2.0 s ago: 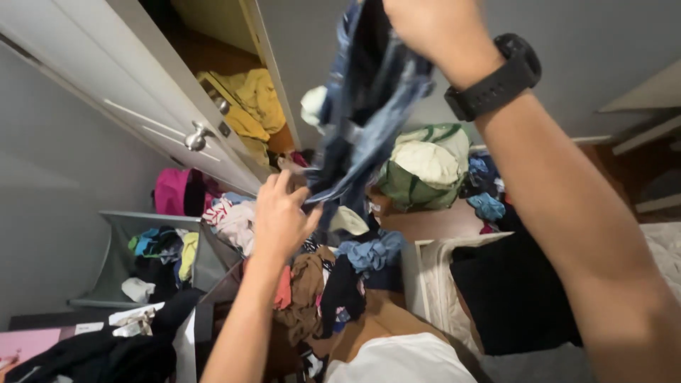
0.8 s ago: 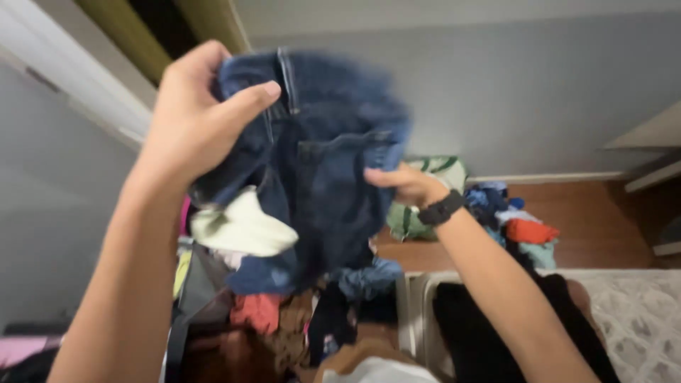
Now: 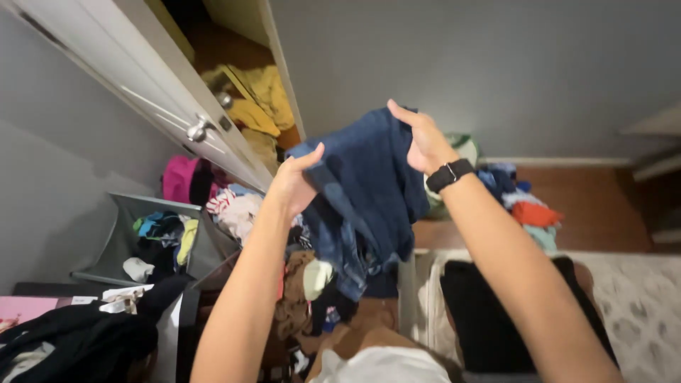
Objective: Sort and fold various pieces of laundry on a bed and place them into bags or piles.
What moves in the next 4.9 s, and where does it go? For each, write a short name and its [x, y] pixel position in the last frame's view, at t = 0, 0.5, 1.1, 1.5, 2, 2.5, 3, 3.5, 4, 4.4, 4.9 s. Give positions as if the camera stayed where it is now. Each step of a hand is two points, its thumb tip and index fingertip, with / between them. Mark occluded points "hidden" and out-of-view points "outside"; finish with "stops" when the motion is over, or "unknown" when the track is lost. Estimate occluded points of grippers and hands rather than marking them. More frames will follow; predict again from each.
blue denim jeans: [362, 197] [373, 167] [389, 160] [378, 161] [369, 179] [351, 200] [354, 217] [340, 219] [311, 188] [308, 194] [322, 183]
left hand: [319, 146]/[334, 147] [325, 211]/[338, 202] [355, 183]/[324, 133] [389, 193]/[375, 199] [324, 159]/[316, 174] [326, 174]/[320, 148] [354, 180]/[347, 178] [320, 153]/[314, 163] [345, 221]/[342, 195] [344, 205]/[326, 200] [380, 212]/[348, 206]
right hand: [391, 108]/[380, 113] [462, 117]/[403, 121] [424, 128]/[407, 120] [391, 128]/[384, 112] [449, 112]/[417, 97] [373, 111]/[370, 110] [386, 125]/[375, 126] [359, 175]/[366, 152] [324, 162]/[316, 142] [322, 156]/[319, 137] [343, 156]/[341, 147]

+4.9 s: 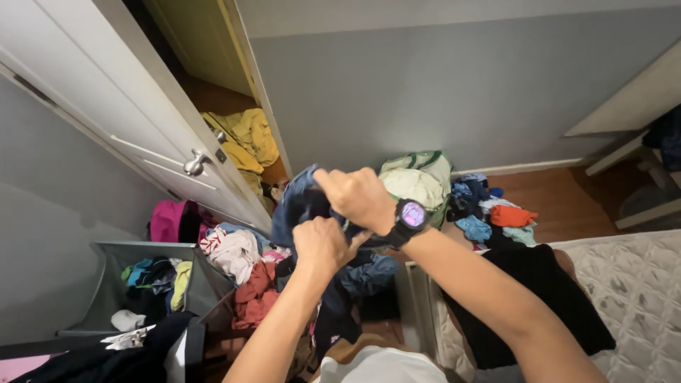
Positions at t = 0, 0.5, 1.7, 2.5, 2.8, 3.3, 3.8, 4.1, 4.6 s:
blue denim jeans: [309, 213] [315, 213] [320, 230] [313, 225] [339, 238] [338, 235] [311, 211] [293, 219] [325, 218]
left hand: [367, 234]/[336, 233] [380, 236]/[368, 220] [418, 218]/[382, 209] [405, 224]/[373, 207] [328, 208]/[299, 172] [326, 183]/[318, 179] [265, 131]/[262, 141] [212, 129]/[218, 136] [288, 164]/[262, 154]
right hand: [326, 185]/[323, 176] [338, 167]/[334, 160] [339, 174]/[339, 166] [338, 183]/[336, 172] [344, 184]/[344, 179] [345, 202]/[356, 177] [352, 256]/[357, 221] [357, 220]/[343, 180] [328, 167]/[330, 157]

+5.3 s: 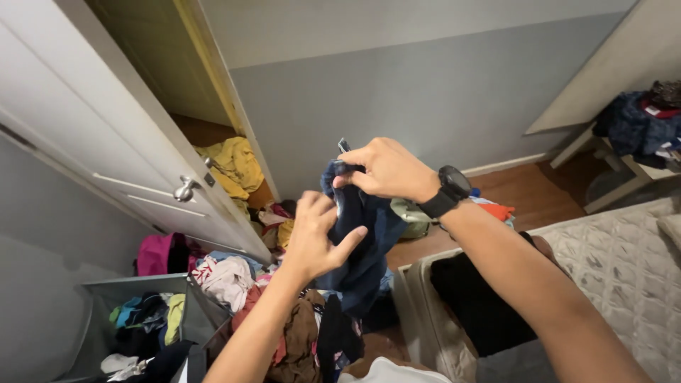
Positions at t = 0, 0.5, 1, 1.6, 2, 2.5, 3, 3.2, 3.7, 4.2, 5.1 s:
blue denim jeans: [362, 234] [343, 266] [338, 222] [321, 230] [319, 237] [344, 183] [375, 185] [391, 199] [394, 220] [390, 179] [373, 212]
left hand: [362, 232]/[344, 212] [362, 263]/[344, 241] [360, 248]/[372, 219] [354, 247]/[353, 243] [358, 263]/[346, 257] [362, 199]/[327, 185] [391, 224]/[383, 207] [366, 255]/[358, 214] [317, 190]/[323, 180] [317, 136]/[301, 138] [389, 77]/[385, 89]
right hand: [343, 179]/[340, 176] [323, 208]/[337, 201] [322, 168]/[339, 164] [317, 182]/[329, 173] [317, 180]/[328, 171] [342, 131]/[358, 122] [402, 124]/[419, 123] [441, 131]/[462, 132] [486, 180]/[493, 181] [506, 143]/[505, 142] [436, 113]/[435, 93]

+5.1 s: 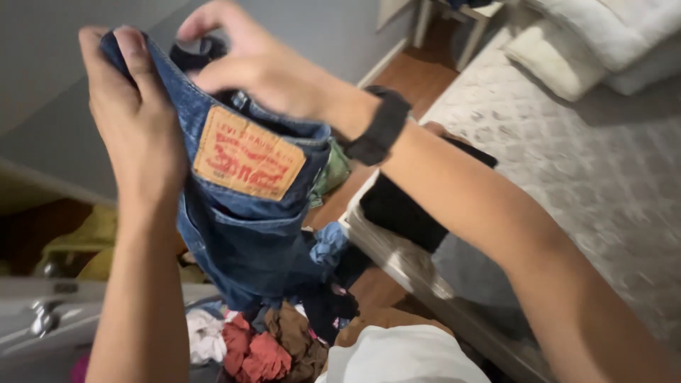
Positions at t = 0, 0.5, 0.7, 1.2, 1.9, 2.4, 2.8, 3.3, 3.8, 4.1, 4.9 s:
blue denim jeans: [255, 197] [296, 95] [381, 87] [501, 122] [520, 194] [581, 206] [586, 226] [468, 271] [468, 271] [468, 271] hidden
left hand: [125, 47]/[144, 63] [286, 1]/outside outside [500, 78]/[514, 74] [670, 63]/outside [668, 213]/outside [573, 206]/[559, 129] [470, 230]/[451, 200] [310, 207]/[298, 191] [167, 298]/[163, 296] [219, 377]/[220, 375]
right hand: [216, 65]/[204, 40] [353, 200]/[336, 158] [454, 64]/[444, 30] [625, 47]/[601, 58] [647, 255]/[580, 218] [610, 227]/[595, 210] outside [560, 267]/[566, 254] [406, 193]/[403, 170] [280, 220]/[269, 204] [255, 299]/[249, 295]

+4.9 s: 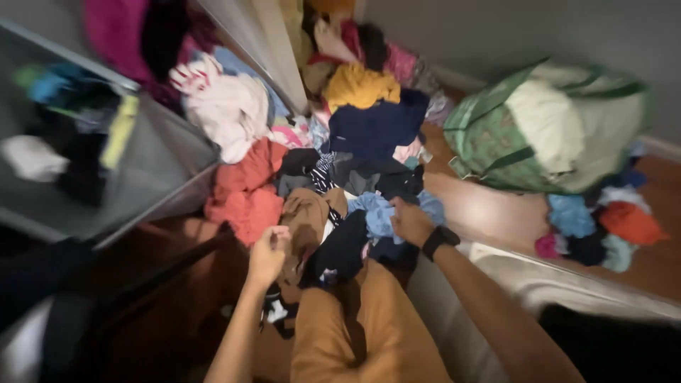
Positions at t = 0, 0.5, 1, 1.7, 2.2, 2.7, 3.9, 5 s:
navy blue garment: [378, 126] [378, 126] [376, 158] [376, 289] hidden hidden hidden hidden
light blue garment: [392, 215] [385, 223] [385, 219] [453, 216] stops
left hand: [283, 239]/[285, 236] [323, 198]/[319, 191] [348, 190]/[348, 185] [398, 300]/[384, 296] unknown
right hand: [393, 222]/[392, 207] [388, 213]/[382, 202] [408, 207]/[408, 197] [424, 326]/[438, 247] unknown

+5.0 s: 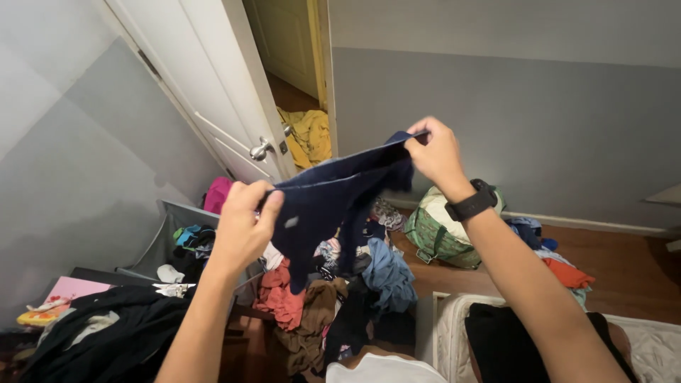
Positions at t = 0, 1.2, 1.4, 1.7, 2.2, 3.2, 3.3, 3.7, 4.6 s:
navy blue garment: [330, 207] [316, 224] [309, 230] [323, 220] [336, 228] [354, 255] [351, 257] [290, 216] [362, 256]
left hand: [279, 198]/[271, 195] [246, 186]/[248, 181] [243, 176]/[250, 184] [265, 190]/[274, 184] [307, 218]/[304, 221] [351, 239]/[358, 239] [354, 248]/[358, 245] [339, 214]/[339, 221] [243, 207]/[264, 217]
right hand: [408, 145]/[413, 135] [314, 177]/[315, 158] [322, 191]/[327, 175] [331, 171]/[322, 174] [338, 163]/[328, 168] [327, 205]/[347, 216] [328, 209]/[346, 220] [331, 211]/[341, 218] [355, 189]/[365, 194]

